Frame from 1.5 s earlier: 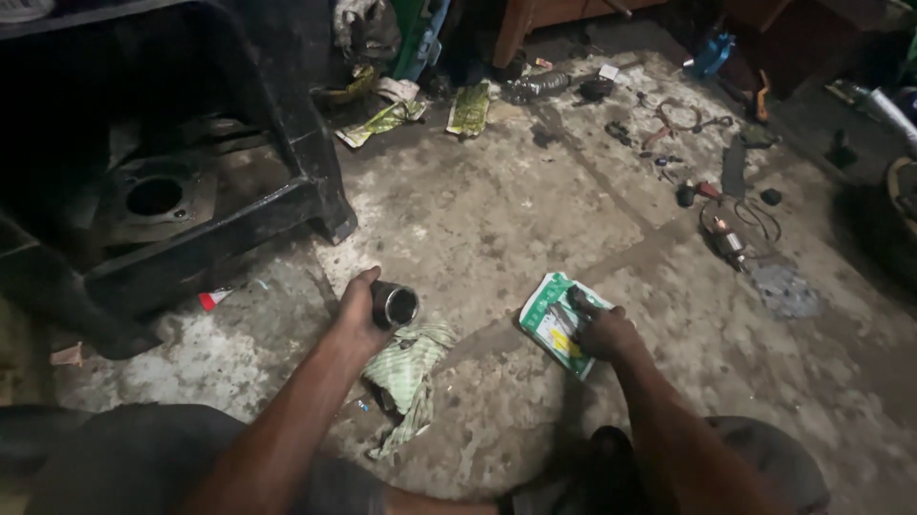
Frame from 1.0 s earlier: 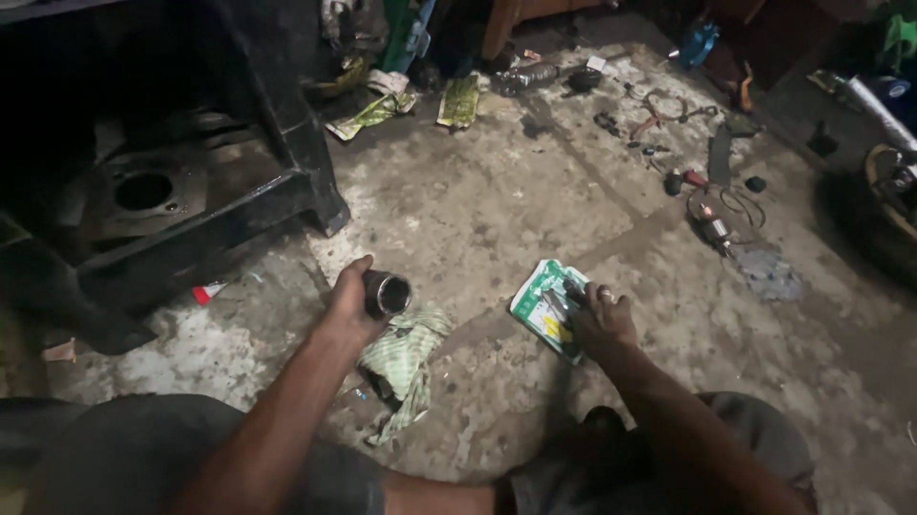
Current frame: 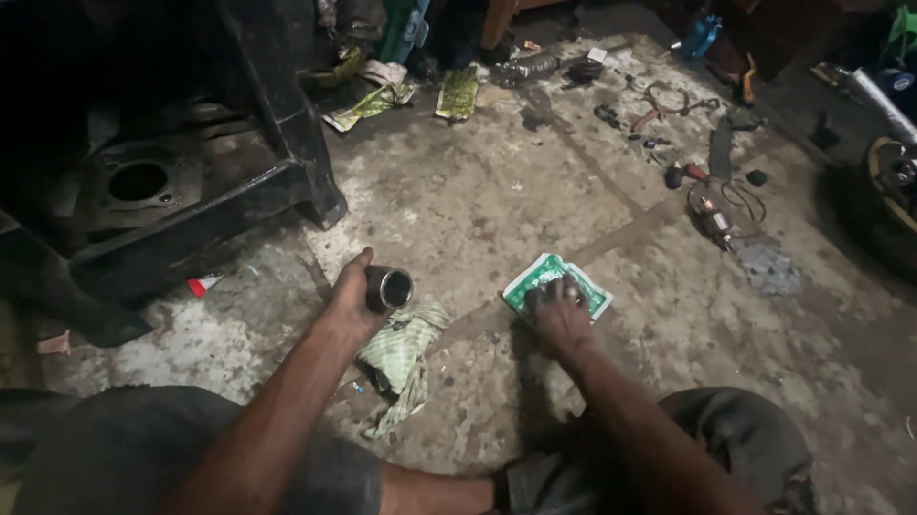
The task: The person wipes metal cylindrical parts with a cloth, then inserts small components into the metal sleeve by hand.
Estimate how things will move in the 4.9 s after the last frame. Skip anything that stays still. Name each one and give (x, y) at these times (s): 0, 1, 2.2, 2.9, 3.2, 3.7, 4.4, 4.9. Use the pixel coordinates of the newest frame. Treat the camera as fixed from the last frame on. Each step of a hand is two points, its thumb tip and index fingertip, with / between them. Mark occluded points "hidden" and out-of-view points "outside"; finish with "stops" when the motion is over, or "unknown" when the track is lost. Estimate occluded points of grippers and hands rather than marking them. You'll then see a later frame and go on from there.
green and white plastic packet: (557, 298) (549, 313) (512, 354) (543, 321) (548, 310) (556, 303) (558, 300) (563, 300)
right hand: (535, 321)/(531, 287) (533, 307)/(562, 280) (493, 344)/(526, 279) (525, 339)/(532, 273) (519, 326)/(530, 272) (517, 319)/(552, 265) (530, 316)/(567, 264) (533, 316)/(568, 264)

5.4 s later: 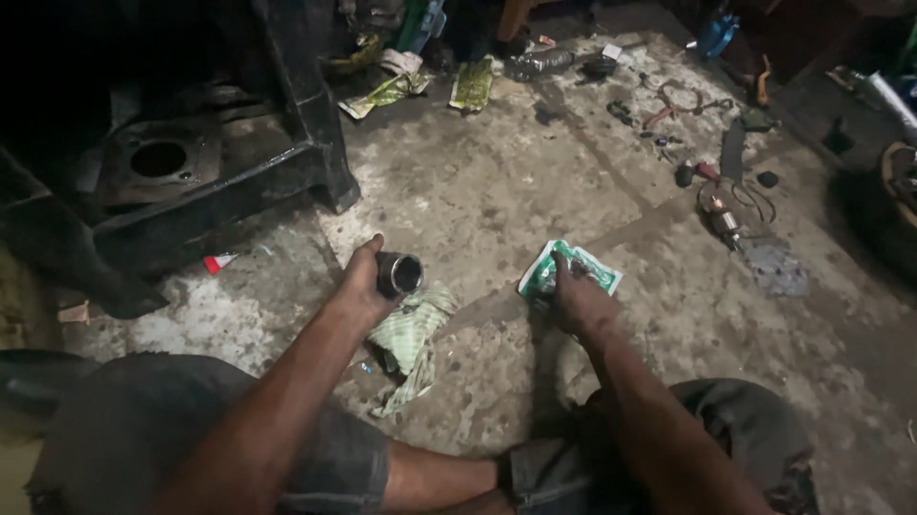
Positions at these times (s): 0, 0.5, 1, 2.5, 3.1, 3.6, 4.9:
dark metal cylindrical sleeve: (400, 273) (399, 274) (413, 285) (422, 279) (415, 275) (403, 265) (402, 266)
left hand: (380, 238)/(397, 252) (381, 237)/(398, 250) (408, 244)/(416, 261) (418, 243)/(424, 254) (407, 240)/(414, 251) (395, 230)/(401, 241) (393, 231)/(397, 237)
right hand: (541, 306)/(560, 250) (513, 303)/(524, 257) (454, 325)/(420, 292) (450, 320)/(427, 289) (456, 317)/(427, 284) (443, 324)/(431, 275) (444, 334)/(429, 288)

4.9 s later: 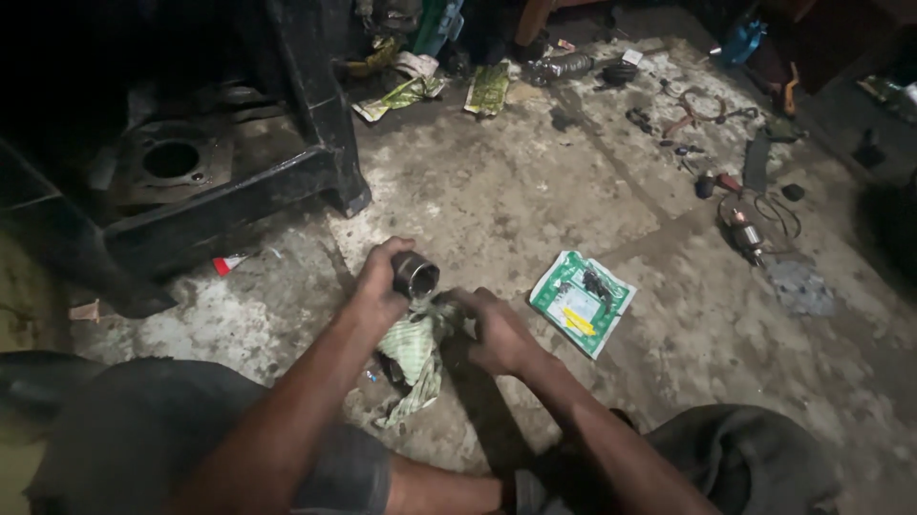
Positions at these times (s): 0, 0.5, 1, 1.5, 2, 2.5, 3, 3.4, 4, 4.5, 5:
dark metal cylindrical sleeve: (415, 275) (434, 283) (423, 280) (412, 270) (429, 282) (425, 284) (410, 280) (426, 288) (426, 283) (411, 282) (440, 291)
left hand: (408, 240)/(412, 246) (432, 248)/(430, 251) (421, 245)/(425, 255) (401, 239)/(408, 244) (426, 240)/(422, 250) (421, 242)/(425, 260) (402, 241)/(409, 254) (421, 249)/(428, 259) (418, 244)/(425, 257) (399, 244)/(406, 255) (437, 256)/(437, 262)
right hand: (456, 349)/(442, 300) (449, 339)/(433, 287) (448, 339)/(429, 286) (458, 346)/(447, 295) (446, 340)/(432, 289) (449, 339)/(433, 293) (463, 349)/(445, 292) (446, 346)/(437, 290) (452, 346)/(438, 289) (461, 341)/(448, 290) (457, 329)/(448, 302)

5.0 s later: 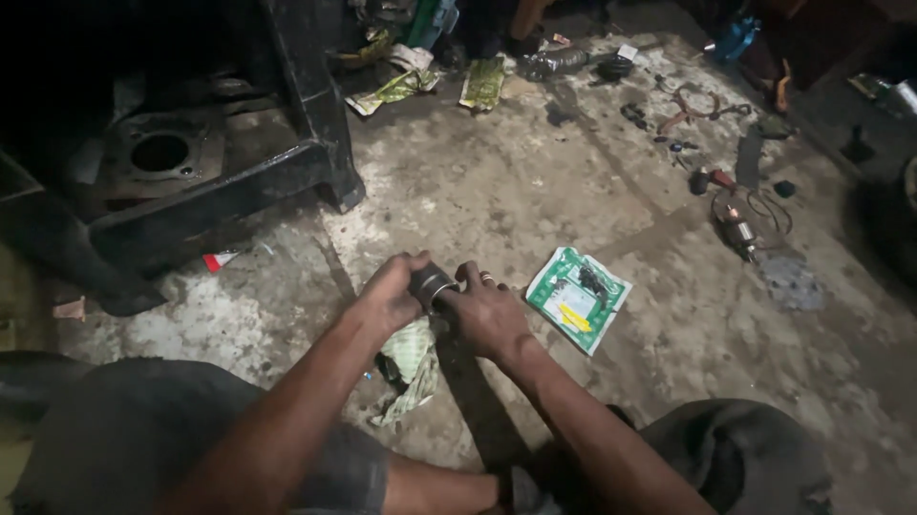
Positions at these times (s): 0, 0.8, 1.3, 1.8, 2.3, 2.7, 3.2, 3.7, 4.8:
dark metal cylindrical sleeve: (431, 286) (423, 280) (405, 269) (429, 283) (424, 284) (419, 280) (398, 266) (419, 275) (453, 186)
left hand: (428, 252)/(428, 257) (407, 244)/(413, 249) (389, 224)/(405, 246) (422, 232)/(427, 254) (418, 233)/(428, 265) (409, 232)/(419, 256) (380, 225)/(396, 246) (406, 239)/(421, 252) (442, 142)/(455, 155)
right hand: (449, 324)/(439, 298) (474, 334)/(455, 300) (448, 333)/(434, 278) (443, 333)/(429, 290) (438, 334)/(422, 286) (453, 334)/(425, 287) (440, 331)/(429, 270) (436, 330)/(428, 273) (482, 266)/(470, 211)

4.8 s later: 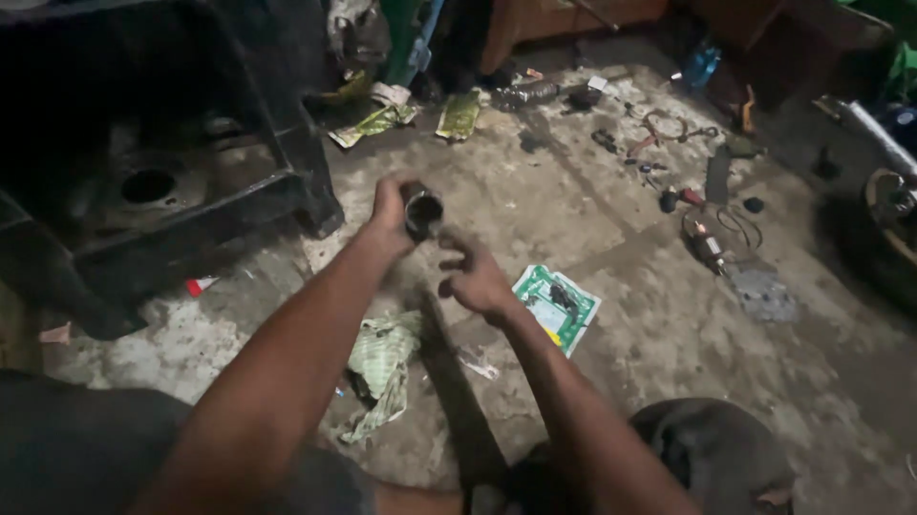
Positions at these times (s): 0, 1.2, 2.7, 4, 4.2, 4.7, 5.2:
dark metal cylindrical sleeve: (423, 212) (459, 215) (414, 287) (405, 294) (405, 292) (401, 293) (397, 288)
left hand: (410, 171)/(423, 183) (438, 183)/(448, 193) (408, 253)/(415, 269) (390, 269)/(406, 275) (389, 268)/(404, 278) (387, 266)/(396, 276) (376, 262)/(390, 276)
right hand: (448, 286)/(436, 234) (474, 248)/(456, 219) (436, 327)/(423, 290) (437, 326)/(419, 283) (435, 326)/(420, 285) (429, 323)/(420, 283) (438, 331)/(419, 275)

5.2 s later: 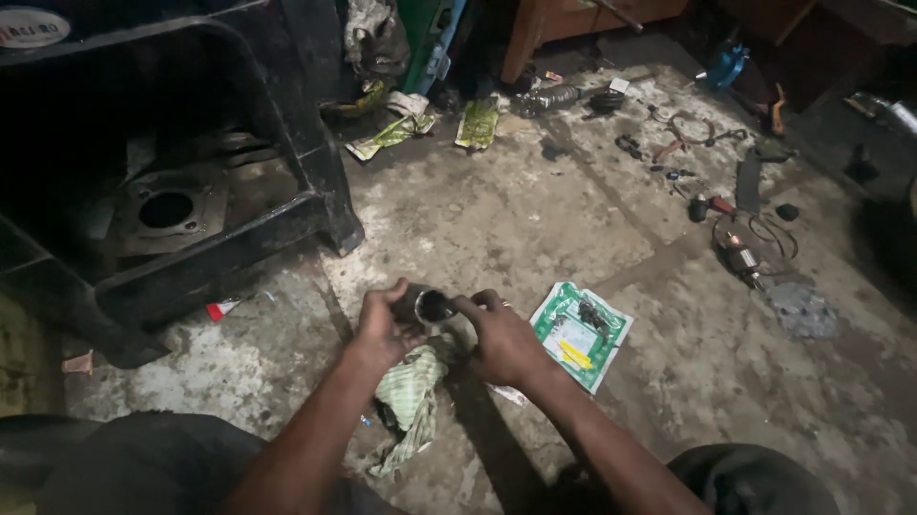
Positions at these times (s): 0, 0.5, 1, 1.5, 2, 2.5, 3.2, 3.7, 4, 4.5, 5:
left hand: (402, 279)/(417, 293) (424, 289)/(433, 302) (426, 290)/(437, 303) (418, 288)/(423, 296) (417, 292)/(427, 299) (417, 289)/(430, 296) (389, 279)/(405, 276) (409, 283)/(417, 279) (419, 286)/(431, 289) (401, 280)/(408, 278) (410, 289)/(422, 285)
right hand: (470, 356)/(450, 297) (461, 351)/(445, 319) (456, 359)/(442, 324) (459, 363)/(442, 321) (454, 358)/(445, 312) (458, 359)/(451, 308) (463, 346)/(457, 321) (449, 359)/(440, 311) (448, 360)/(442, 315) (473, 358)/(447, 316) (456, 366)/(439, 309)

